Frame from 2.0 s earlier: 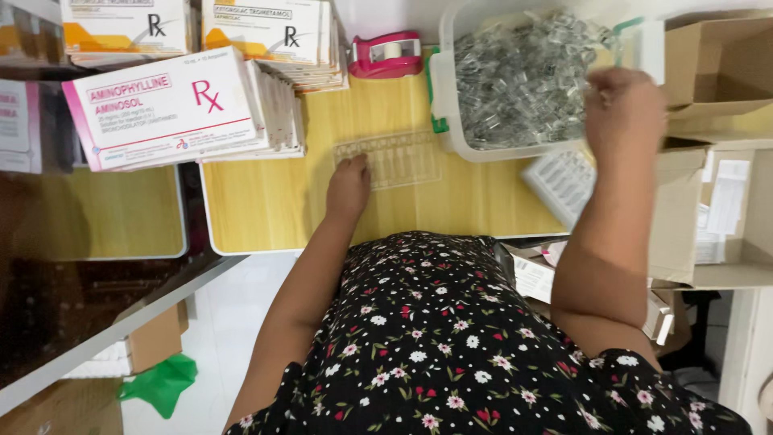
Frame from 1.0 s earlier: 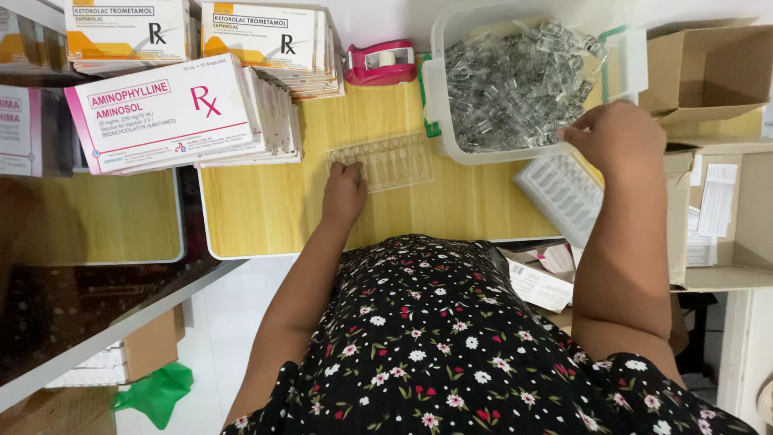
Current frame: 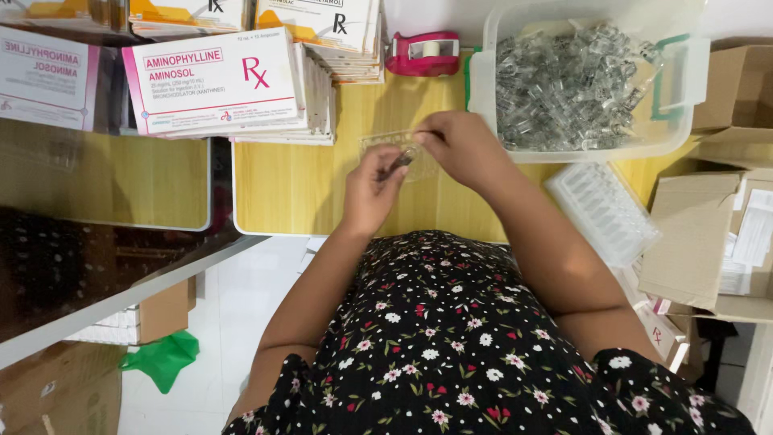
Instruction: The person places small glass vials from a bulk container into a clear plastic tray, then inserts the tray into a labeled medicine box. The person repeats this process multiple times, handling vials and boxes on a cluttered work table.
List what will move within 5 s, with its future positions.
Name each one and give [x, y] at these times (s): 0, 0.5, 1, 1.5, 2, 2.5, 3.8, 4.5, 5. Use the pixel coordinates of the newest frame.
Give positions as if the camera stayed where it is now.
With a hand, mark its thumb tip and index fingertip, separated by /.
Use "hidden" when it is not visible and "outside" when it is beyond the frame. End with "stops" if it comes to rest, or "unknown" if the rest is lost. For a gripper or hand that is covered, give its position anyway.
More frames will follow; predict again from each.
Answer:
small glass vial: [400, 162] [377, 166] [388, 160] stops
small glass vial: [409, 137] [402, 155] [398, 158] stops
small glass vial: hidden hidden hidden hidden hidden [485, 159] [404, 159] stops
left hand: [406, 168]/[400, 148] [383, 172]/[373, 154] [401, 216]/[401, 175] [400, 220]/[401, 173] [402, 218]/[403, 171] [407, 198]/[393, 153] [413, 175]/[405, 159] [415, 197]/[407, 152] [416, 200]/[409, 156]
right hand: [419, 142]/[422, 134] [403, 147]/[400, 130] [404, 153]/[397, 134] [459, 138]/[460, 123] [632, 132]/[646, 115] [517, 153]/[519, 143] [493, 168]/[490, 154] [514, 87]/[523, 59] [520, 91]/[521, 82]

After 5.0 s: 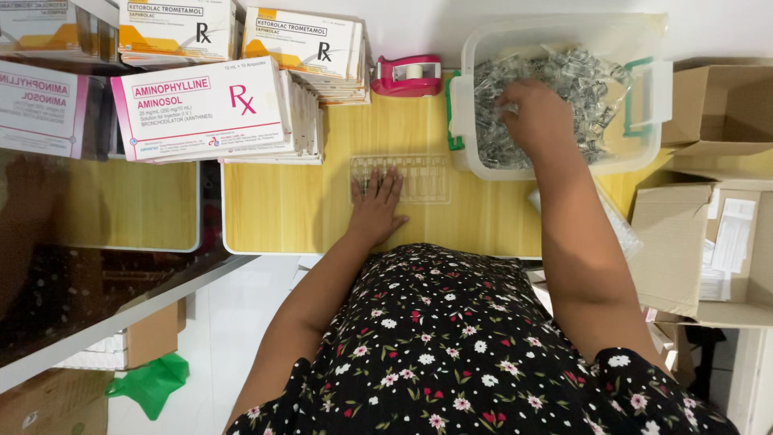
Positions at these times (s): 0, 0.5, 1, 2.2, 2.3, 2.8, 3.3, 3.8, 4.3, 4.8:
small glass vial: [508, 109] [484, 160] [407, 187] [399, 186] stops
small glass vial: hidden hidden hidden hidden hidden hidden [534, 105] [413, 184] stops
left hand: [407, 218]/[399, 176] [406, 222]/[398, 177] [392, 225]/[385, 182] [399, 231]/[406, 195] [400, 231]/[407, 194] [400, 231]/[407, 193] [399, 235]/[406, 196] stops
right hand: [503, 114]/[503, 106] [512, 144]/[515, 139] [409, 179]/[414, 174] [423, 166]/[422, 154] [476, 123]/[481, 119] [559, 83]/[588, 65] [566, 93]/[572, 85] [426, 194]/[429, 189] [410, 197]/[418, 185] [410, 198]/[411, 182]

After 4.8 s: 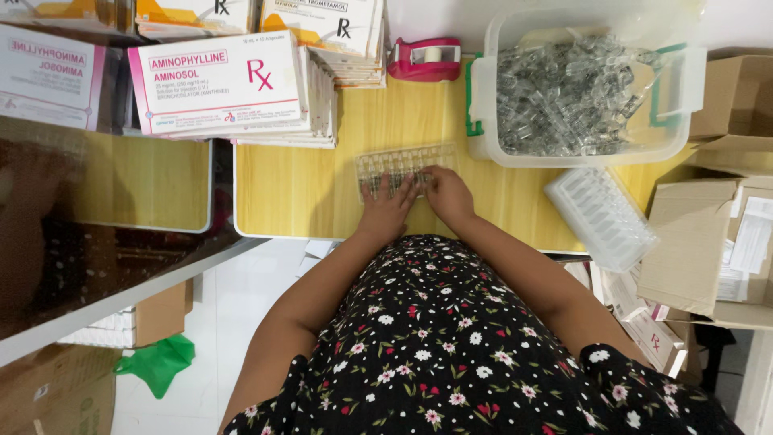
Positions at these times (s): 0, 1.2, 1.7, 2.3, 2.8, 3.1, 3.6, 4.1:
small glass vial: hidden [522, 90] [475, 119] [423, 178] stops
small glass vial: hidden hidden hidden hidden hidden hidden [515, 69] [537, 68]
right hand: [420, 187]/[421, 171] [525, 93]/[533, 85] [513, 114]/[517, 108] [422, 164]/[423, 158] [420, 175]/[420, 155] [443, 142]/[447, 139] [523, 80]/[512, 66] [559, 49]/[560, 38]

